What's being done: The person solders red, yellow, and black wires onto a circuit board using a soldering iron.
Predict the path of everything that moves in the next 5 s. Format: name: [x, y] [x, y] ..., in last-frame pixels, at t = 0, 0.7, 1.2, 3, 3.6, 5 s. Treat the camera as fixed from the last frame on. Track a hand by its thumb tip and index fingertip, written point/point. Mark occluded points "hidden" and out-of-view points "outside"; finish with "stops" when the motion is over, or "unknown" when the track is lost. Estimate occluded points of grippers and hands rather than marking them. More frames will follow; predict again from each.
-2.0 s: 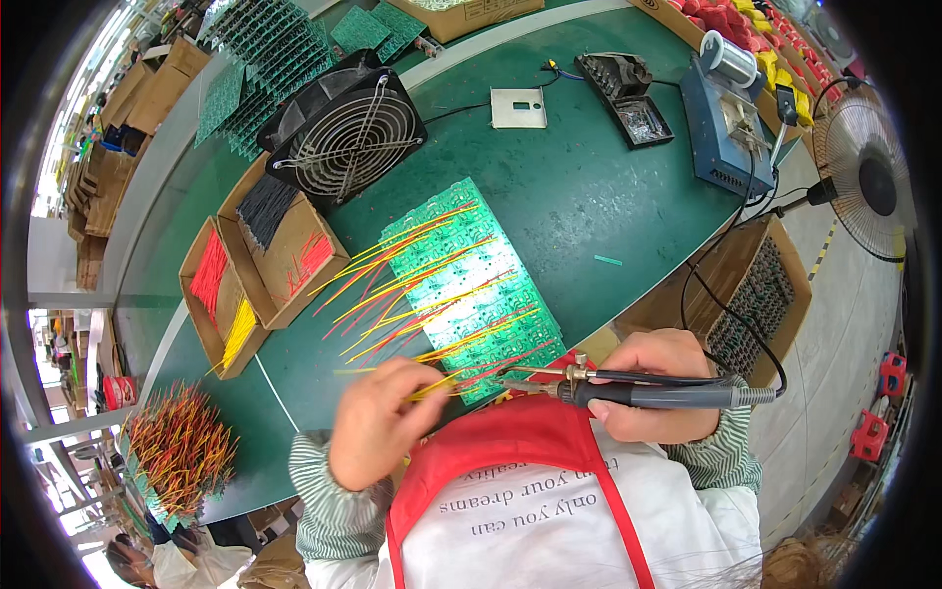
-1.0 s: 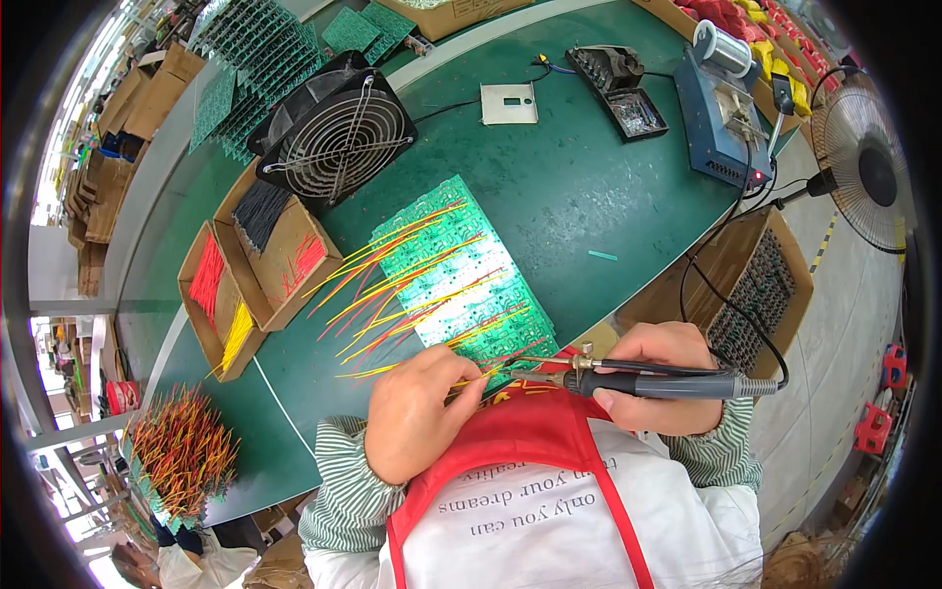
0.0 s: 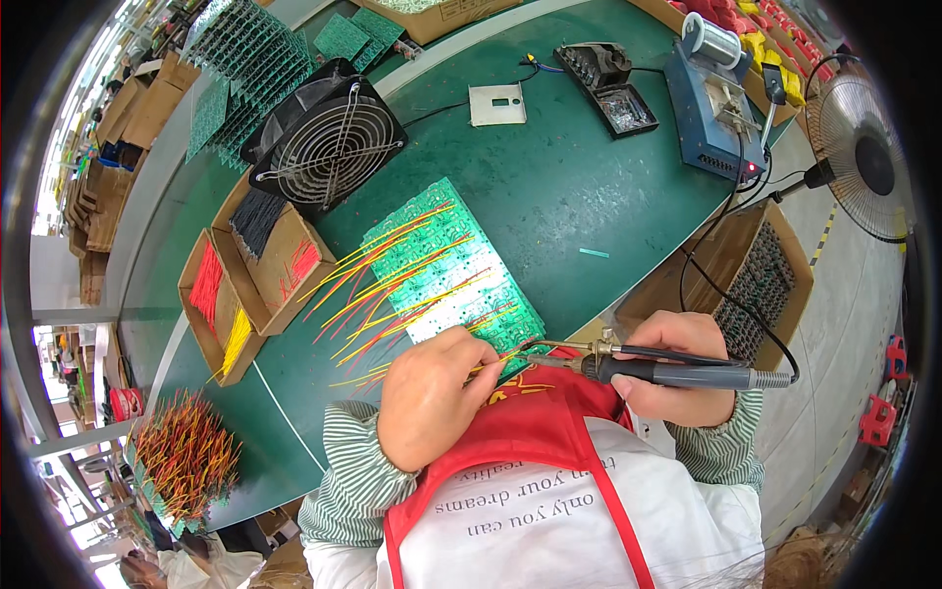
soldering iron with gray handle: [665, 373] [690, 363] [687, 364] [642, 284] [588, 249] [605, 214]
small bunch of yellow wires: [483, 368] [516, 348] hidden [234, 330] hidden hidden
left hand: [493, 367]/[487, 363] [515, 360]/[508, 354] unknown
right hand: [621, 382]/[632, 358] [650, 371]/[664, 349] [646, 371]/[661, 351] [613, 296]/[622, 277] [563, 258]/[570, 237] [594, 211]/[598, 207]

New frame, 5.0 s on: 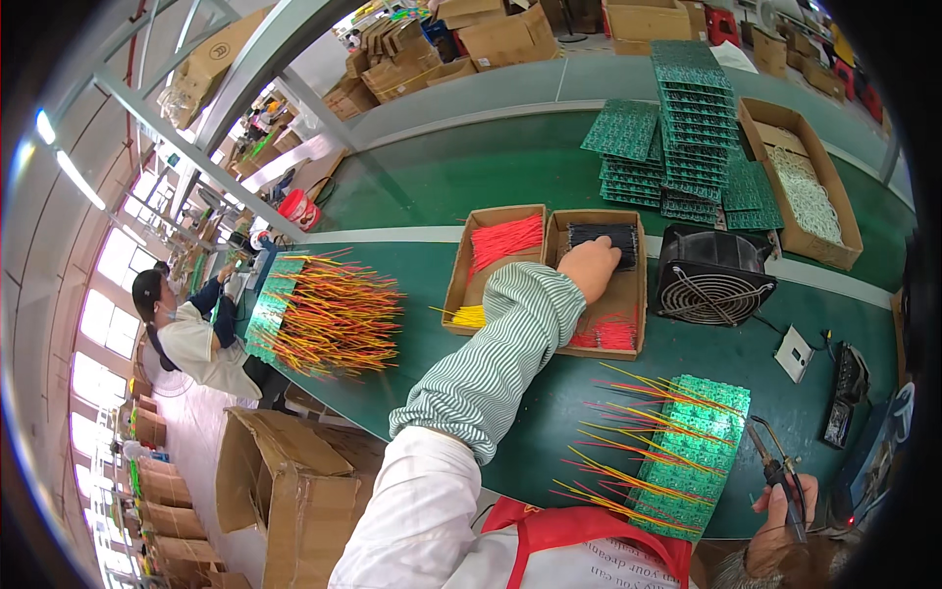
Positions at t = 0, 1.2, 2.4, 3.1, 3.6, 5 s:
soldering iron with gray handle: [784, 489] [778, 491] [760, 469] [773, 482] hidden [782, 482]
small bunch of black wires: [605, 246] [632, 331] [652, 390] [632, 322] [675, 396] [694, 400]
left hand: [597, 268]/[608, 260] [644, 343]/[642, 331] [660, 405]/[654, 392] [643, 344]/[641, 332] [679, 408]/[676, 397] [699, 411]/[697, 398]
right hand: [783, 483]/[784, 481] [762, 484]/[775, 473] [731, 454]/[741, 447] [750, 468]/[758, 461] unknown

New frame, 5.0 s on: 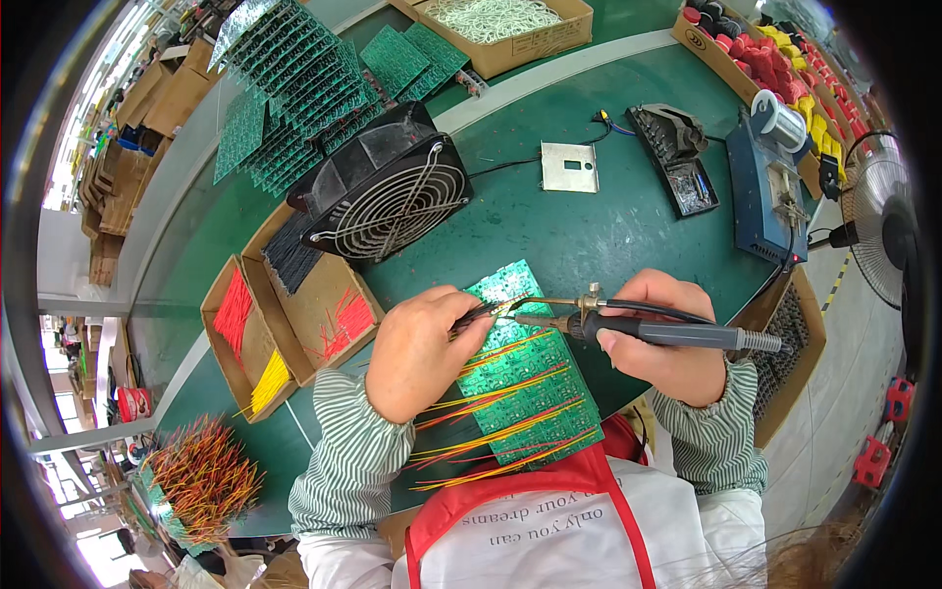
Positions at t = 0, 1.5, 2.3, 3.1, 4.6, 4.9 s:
soldering iron with gray handle: [653, 331] [691, 327] [620, 393] [638, 390] [675, 376] [672, 372]
small bunch of black wires: [471, 317] [501, 308] [436, 381] [387, 372] [490, 361] [490, 359]
left hand: [485, 323]/[473, 312] [510, 315]/[501, 301] [453, 386]/[442, 377] [407, 368]/[398, 359] [498, 366]/[489, 355] [502, 363]/[493, 352]
right hand: [605, 340]/[614, 321] [646, 333]/[653, 314] [570, 402]/[585, 382] [589, 398]/[601, 379] [628, 380]/[638, 362] [623, 378]/[636, 359]

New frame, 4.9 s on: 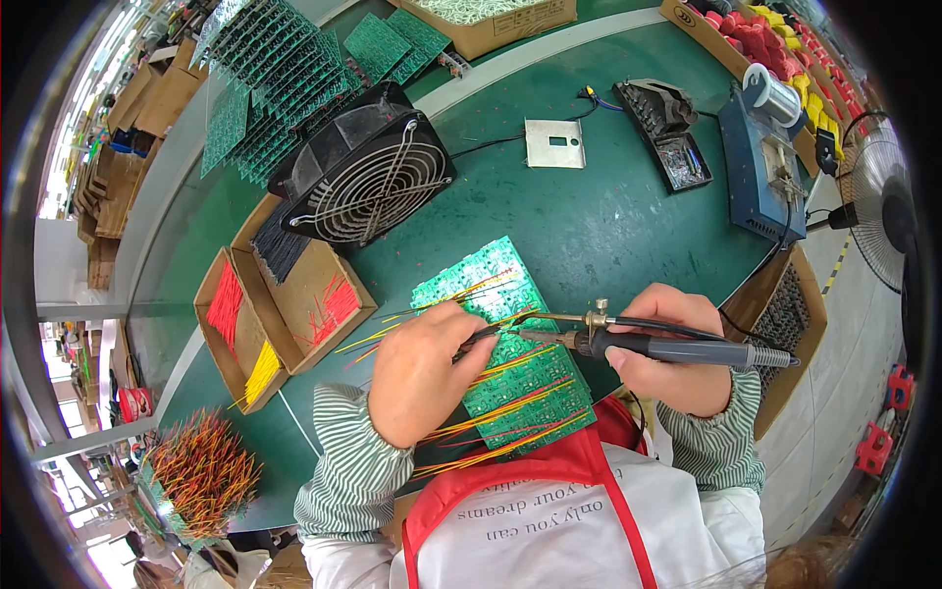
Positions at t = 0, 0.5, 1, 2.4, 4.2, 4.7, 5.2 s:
soldering iron with gray handle: [664, 348] [679, 351] [697, 342] [701, 308] [631, 411] [634, 393] [653, 359]
small bunch of black wires: [475, 339] [392, 314] [502, 323] hidden [446, 391] [437, 390] [400, 360]
left hand: [488, 343]/[478, 332] [403, 315]/[395, 304] [508, 331]/[498, 317] [340, 381]/[332, 376] [462, 400]/[455, 386] [458, 398]/[452, 384] [405, 367]/[393, 358]
right hand: [612, 354]/[624, 334] [630, 357]/[641, 334] [650, 345]/[659, 324] [673, 301]/[677, 289] [577, 420]/[589, 401] [591, 408]/[604, 384] [632, 365]/[644, 345]

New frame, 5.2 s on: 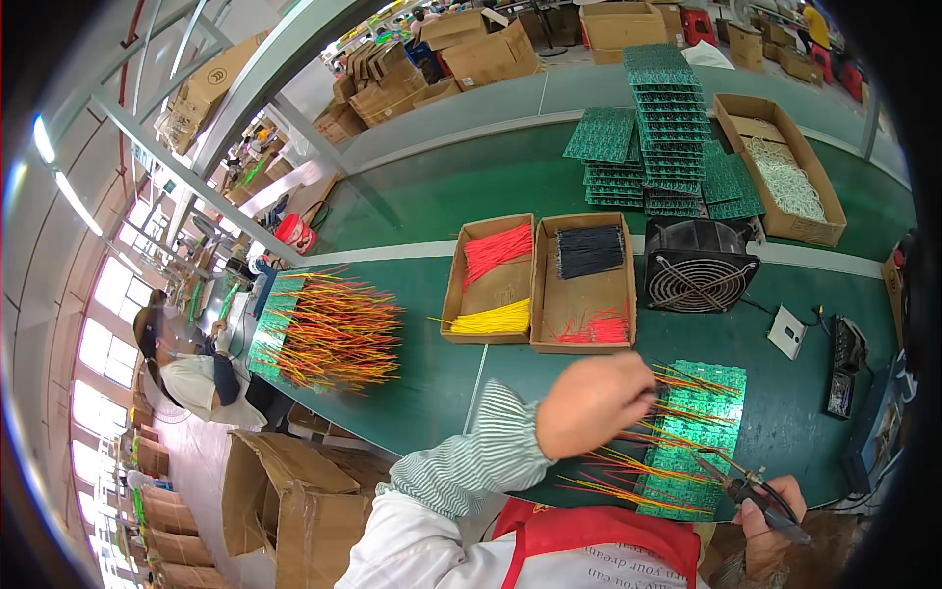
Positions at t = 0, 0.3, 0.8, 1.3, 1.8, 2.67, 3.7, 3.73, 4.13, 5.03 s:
soldering iron with gray handle: [762, 505] [773, 526] [764, 520] [763, 516] [776, 525] [782, 522] [790, 527] [791, 527] [767, 547] [735, 537]
small bunch of black wires: [648, 393] [686, 440] [658, 438] [658, 439] [673, 430] [682, 444] [701, 449] [700, 449] [633, 406] [629, 466]
left hand: [648, 400]/[644, 389] [680, 450]/[681, 438] [663, 451]/[663, 439] [662, 452]/[663, 439] [671, 430]/[674, 419] [684, 450]/[683, 441] [700, 457]/[702, 444] [699, 457]/[702, 444] [633, 424]/[640, 414] [636, 478]/[635, 467]
right hand: [751, 501]/[762, 494] [748, 519]/[759, 513] [735, 506]/[746, 496] [734, 504]/[746, 496] [749, 512]/[762, 502] [756, 511]/[769, 501] [768, 513]/[780, 506] [769, 514]/[780, 508] [742, 537]/[757, 527] [708, 529]/[721, 519]

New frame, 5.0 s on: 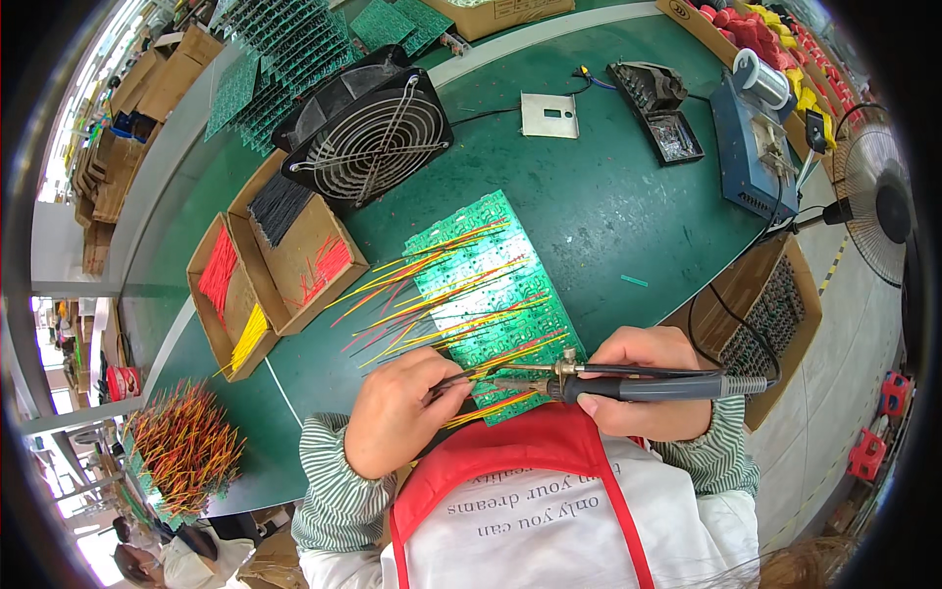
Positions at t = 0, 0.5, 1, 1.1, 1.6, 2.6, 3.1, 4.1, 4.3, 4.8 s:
soldering iron with gray handle: [636, 389] [668, 388] [666, 382] [662, 381] [676, 381] [696, 372] [716, 369] [722, 384] [693, 419] [650, 434]
small bunch of black wires: [446, 384] [377, 361] [477, 373] [477, 373] [460, 373] [499, 361] [528, 348] [465, 334] [444, 419] [458, 418]
left hand: [466, 390]/[455, 380] [396, 366]/[393, 354] [489, 377]/[478, 368] [490, 378]/[479, 369] [462, 367]/[453, 360] [509, 366]/[503, 356] [526, 357]/[520, 346] [463, 349]/[459, 335] [454, 410]/[454, 399] [477, 422]/[469, 415]
right hand: [587, 402]/[598, 379] [617, 400]/[631, 377] [620, 391]/[631, 371] [618, 391]/[629, 370] [629, 392]/[641, 369] [651, 382]/[663, 359] [673, 375]/[685, 354] [678, 391]/[692, 366] [646, 430]/[659, 406] [600, 448]/[614, 422]

